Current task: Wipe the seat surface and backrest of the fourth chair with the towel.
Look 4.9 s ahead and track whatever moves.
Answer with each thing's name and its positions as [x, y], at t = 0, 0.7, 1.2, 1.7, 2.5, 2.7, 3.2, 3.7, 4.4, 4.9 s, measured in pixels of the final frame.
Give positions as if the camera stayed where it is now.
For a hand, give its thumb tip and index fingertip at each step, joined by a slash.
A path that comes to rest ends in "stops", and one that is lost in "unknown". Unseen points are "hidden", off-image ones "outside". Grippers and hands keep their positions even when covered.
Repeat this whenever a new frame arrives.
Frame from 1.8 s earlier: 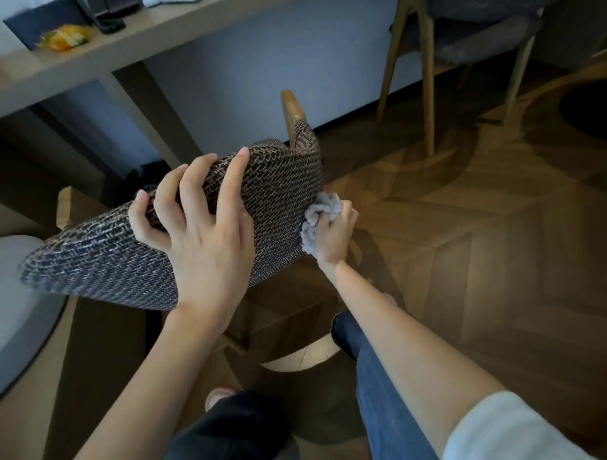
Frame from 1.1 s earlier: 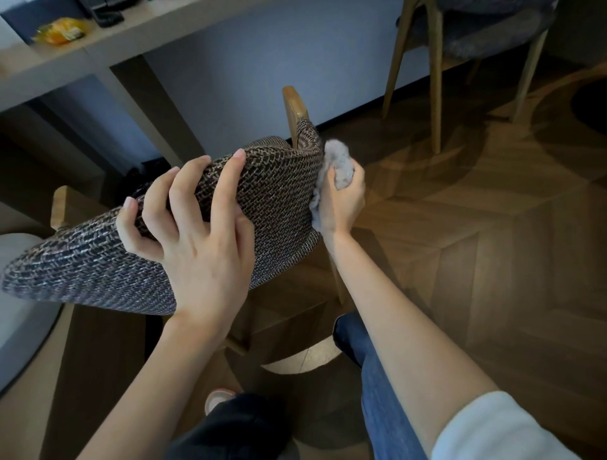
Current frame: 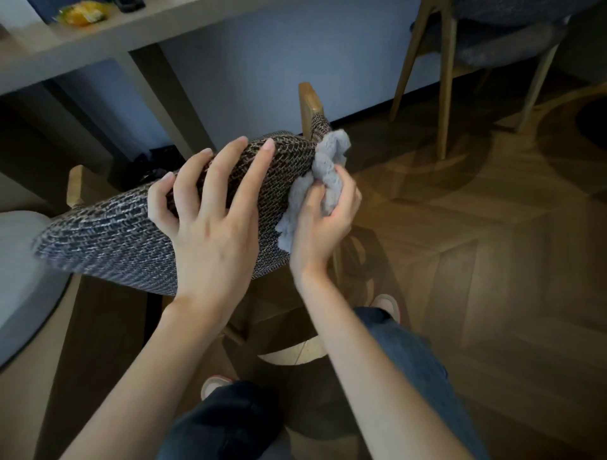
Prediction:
gray fluffy towel: [321, 175] [295, 193] [274, 208] [270, 282] [338, 154] [338, 148] [342, 157] [339, 208] [341, 187] [361, 82]
left hand: [235, 187]/[252, 140] [213, 203]/[225, 159] [193, 210]/[207, 165] [182, 212]/[198, 168] [314, 139]/[312, 124] [329, 130]/[320, 128] [336, 149]/[327, 128] [339, 147]/[324, 123] [337, 151]/[320, 124] [296, 123]/[291, 134]
right hand: [317, 190]/[326, 170] [288, 208]/[304, 191] [268, 218]/[288, 200] [269, 285]/[288, 266] [344, 143]/[357, 121] [348, 139]/[353, 123] [347, 152]/[337, 136] [343, 187]/[332, 180] [343, 171]/[337, 169] [353, 71]/[336, 52]

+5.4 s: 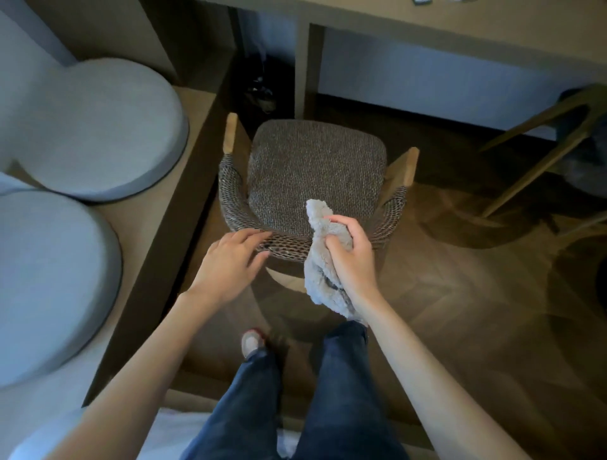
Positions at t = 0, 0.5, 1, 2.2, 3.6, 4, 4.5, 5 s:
gray fluffy towel: [323, 258] [229, 208] [227, 132] [258, 233] [168, 216] [223, 181] [222, 162] [210, 182]
left hand: [266, 251]/[269, 231] [172, 180]/[185, 160] [201, 109]/[214, 101] [237, 230]/[265, 222] [184, 173]/[197, 162] [212, 167]/[227, 155] [219, 157]/[231, 136] [217, 149]/[230, 129]
right hand: [326, 236]/[322, 217] [229, 183]/[240, 158] [228, 113]/[242, 99] [264, 241]/[276, 244] [174, 216]/[177, 216] [216, 187]/[227, 182] [221, 156]/[232, 150] [206, 176]/[224, 178]

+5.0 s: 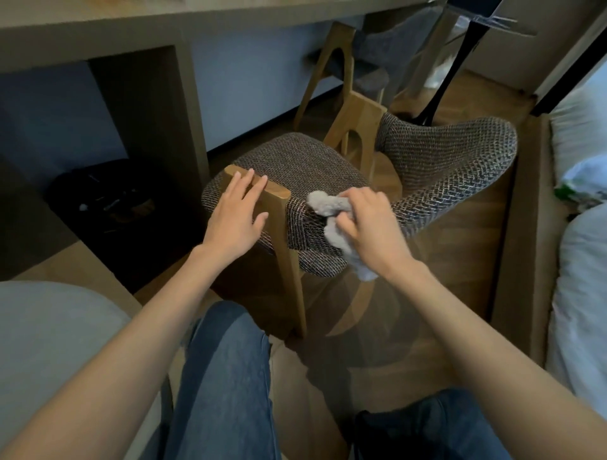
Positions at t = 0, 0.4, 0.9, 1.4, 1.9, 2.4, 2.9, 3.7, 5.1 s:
gray fluffy towel: [337, 223] [229, 175] [256, 189] [271, 206] [280, 254] [287, 265] [292, 287] [279, 255] [227, 201]
left hand: [266, 210]/[262, 170] [222, 191]/[219, 161] [232, 206]/[233, 180] [268, 224]/[251, 194] [277, 265]/[265, 240] [284, 274]/[277, 259] [284, 296]/[283, 285] [273, 269]/[266, 253] [218, 210]/[208, 187]
right hand: [341, 211]/[341, 203] [228, 167]/[224, 159] [261, 216]/[253, 197] [280, 224]/[279, 205] [294, 260]/[294, 252] [303, 271]/[302, 265] [300, 295]/[299, 292] [292, 266]/[292, 262] [233, 214]/[233, 206]

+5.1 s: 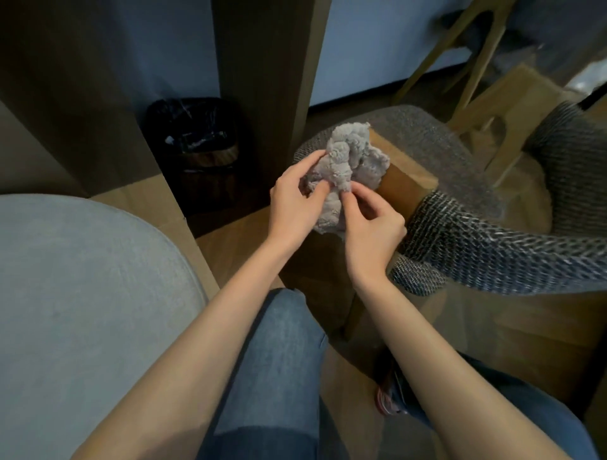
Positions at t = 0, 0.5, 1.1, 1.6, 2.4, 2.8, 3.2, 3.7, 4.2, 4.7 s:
gray fluffy towel: [342, 171] [569, 187] outside outside outside outside outside outside outside outside
woven fabric chair with wooden arms: [455, 194] [455, 194] [455, 194] [455, 194] [443, 189] [431, 194] [468, 208] [482, 184] [435, 111] [395, 65]
left hand: [327, 180]/[321, 147] [531, 198]/[525, 127] outside outside outside outside outside outside outside outside
right hand: [348, 190]/[349, 179] [569, 231]/[576, 202] outside outside outside outside outside outside outside outside

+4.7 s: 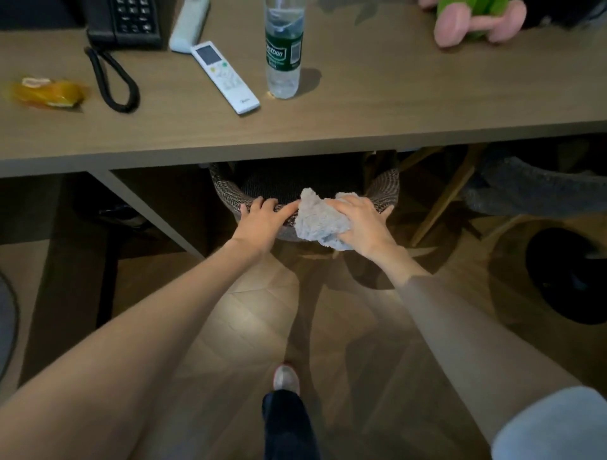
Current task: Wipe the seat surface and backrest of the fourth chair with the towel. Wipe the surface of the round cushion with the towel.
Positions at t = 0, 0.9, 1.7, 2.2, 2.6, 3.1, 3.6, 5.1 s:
gray fluffy towel: [322, 220] outside outside outside outside outside outside outside
woven fabric chair with wooden arms: [303, 185] [342, 176] [342, 176] hidden hidden hidden hidden hidden
left hand: [267, 233]/[296, 193] outside outside outside outside outside outside outside
right hand: [338, 230]/[327, 195] outside/[5, 303] outside outside outside outside outside outside

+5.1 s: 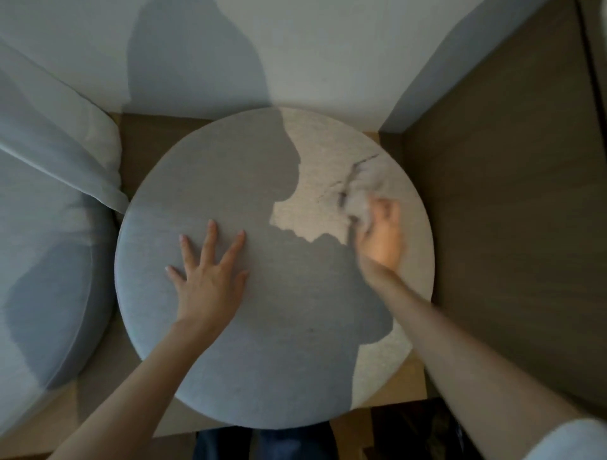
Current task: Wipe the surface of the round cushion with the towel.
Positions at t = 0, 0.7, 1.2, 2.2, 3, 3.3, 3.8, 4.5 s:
gray fluffy towel: [364, 190] [251, 339] [254, 335] [59, 271] outside outside outside outside
left hand: [247, 267]/[240, 225] [220, 349]/[225, 301] [170, 365]/[165, 317] outside outside outside outside outside
right hand: [360, 218]/[369, 193] [262, 374]/[256, 340] [258, 376]/[248, 348] [76, 305]/[60, 266] outside outside outside outside

